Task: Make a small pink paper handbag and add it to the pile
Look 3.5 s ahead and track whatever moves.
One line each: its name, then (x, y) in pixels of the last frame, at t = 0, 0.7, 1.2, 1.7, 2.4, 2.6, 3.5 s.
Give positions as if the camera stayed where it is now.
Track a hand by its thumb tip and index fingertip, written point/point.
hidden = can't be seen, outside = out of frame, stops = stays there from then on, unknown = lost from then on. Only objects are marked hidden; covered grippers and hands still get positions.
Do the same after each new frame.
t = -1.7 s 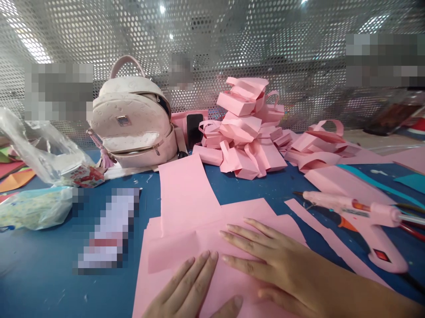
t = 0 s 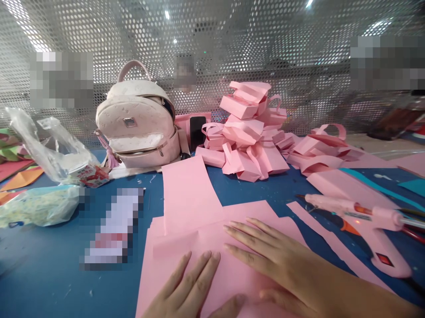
right hand: (260, 294)/(227, 248) (260, 296)/(226, 248) (259, 295)/(225, 248) (259, 296)/(225, 250) (194, 268)/(180, 231) (179, 262)/(163, 234) (218, 273)/(206, 227)

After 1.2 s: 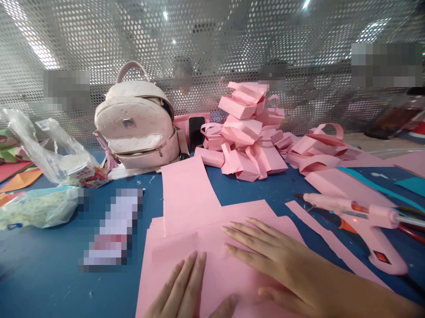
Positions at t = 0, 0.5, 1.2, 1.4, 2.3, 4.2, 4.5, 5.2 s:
creased pink paper sheet: (222, 251) (220, 252) (216, 249) (216, 250) (219, 245) (231, 267) (234, 262) (234, 265)
right hand: (258, 293)/(224, 247) (258, 294)/(224, 249) (193, 267)/(179, 231) (178, 262)/(162, 234) (217, 272)/(205, 227) (255, 256)/(244, 230) (273, 251)/(268, 254) (290, 315)/(250, 277)

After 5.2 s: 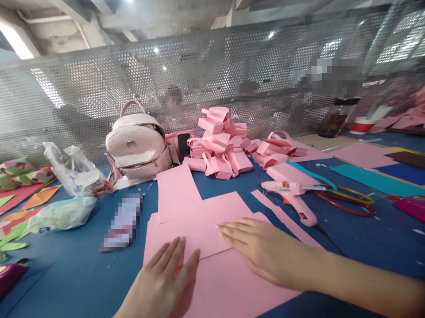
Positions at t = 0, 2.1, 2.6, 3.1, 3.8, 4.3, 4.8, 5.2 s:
creased pink paper sheet: (207, 230) (208, 232) (206, 234) (205, 233) (207, 231) (207, 231) (207, 232) (200, 222)
right hand: (240, 253)/(218, 237) (260, 265)/(240, 226) (268, 266)/(254, 220) (266, 267)/(250, 222) (242, 281)/(220, 229) unknown

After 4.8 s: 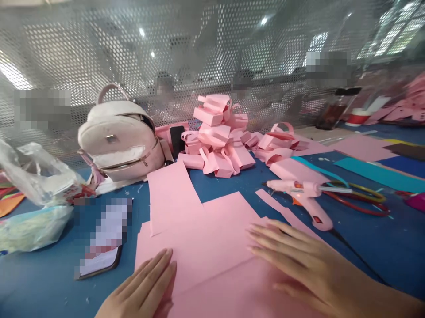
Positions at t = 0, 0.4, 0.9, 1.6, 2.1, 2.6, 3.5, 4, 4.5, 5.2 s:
creased pink paper sheet: (210, 246) (203, 240) (211, 219) (205, 232) (205, 232) (204, 233) (206, 237) (198, 222) (205, 233) (204, 237)
left hand: (164, 294)/(175, 264) (170, 235)/(183, 233) (179, 194)/(162, 171) (199, 225)/(206, 216) (206, 239)/(211, 223) (201, 230)/(208, 218) (207, 242)/(186, 197) (179, 219)/(173, 193) (202, 237)/(211, 220) (204, 253)/(212, 223)
right hand: (272, 277)/(248, 244) (227, 240)/(216, 241) (217, 217)/(207, 205) (213, 229)/(201, 229) (209, 242)/(201, 229) (206, 251)/(206, 246) (213, 232)/(202, 225) (218, 208)/(231, 167) (214, 221)/(221, 177) unknown

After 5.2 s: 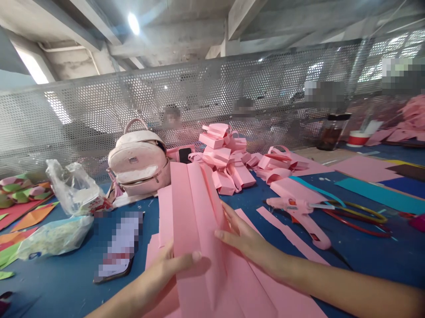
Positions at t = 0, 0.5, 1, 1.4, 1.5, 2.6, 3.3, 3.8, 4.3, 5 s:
creased pink paper sheet: (205, 240) (203, 240) (201, 237) (202, 238) (204, 237) hidden (209, 251) (221, 247) (223, 260) (227, 268)
left hand: (204, 251)/(211, 231) (199, 241)/(208, 230) (177, 210)/(182, 214) (180, 225)/(184, 218) (179, 225)/(182, 221) unknown

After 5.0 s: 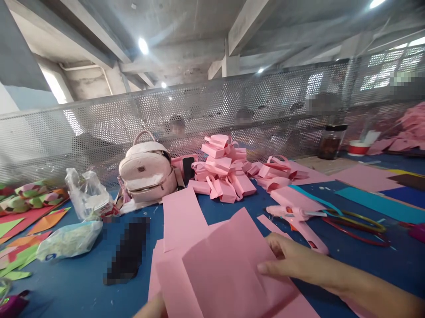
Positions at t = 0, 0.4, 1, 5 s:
creased pink paper sheet: (226, 269) (218, 215) (227, 274) hidden
left hand: outside/(196, 262) (169, 246)/(190, 233) unknown
right hand: (255, 268)/(262, 261) (254, 198)/(245, 206) (256, 266)/(280, 274) unknown

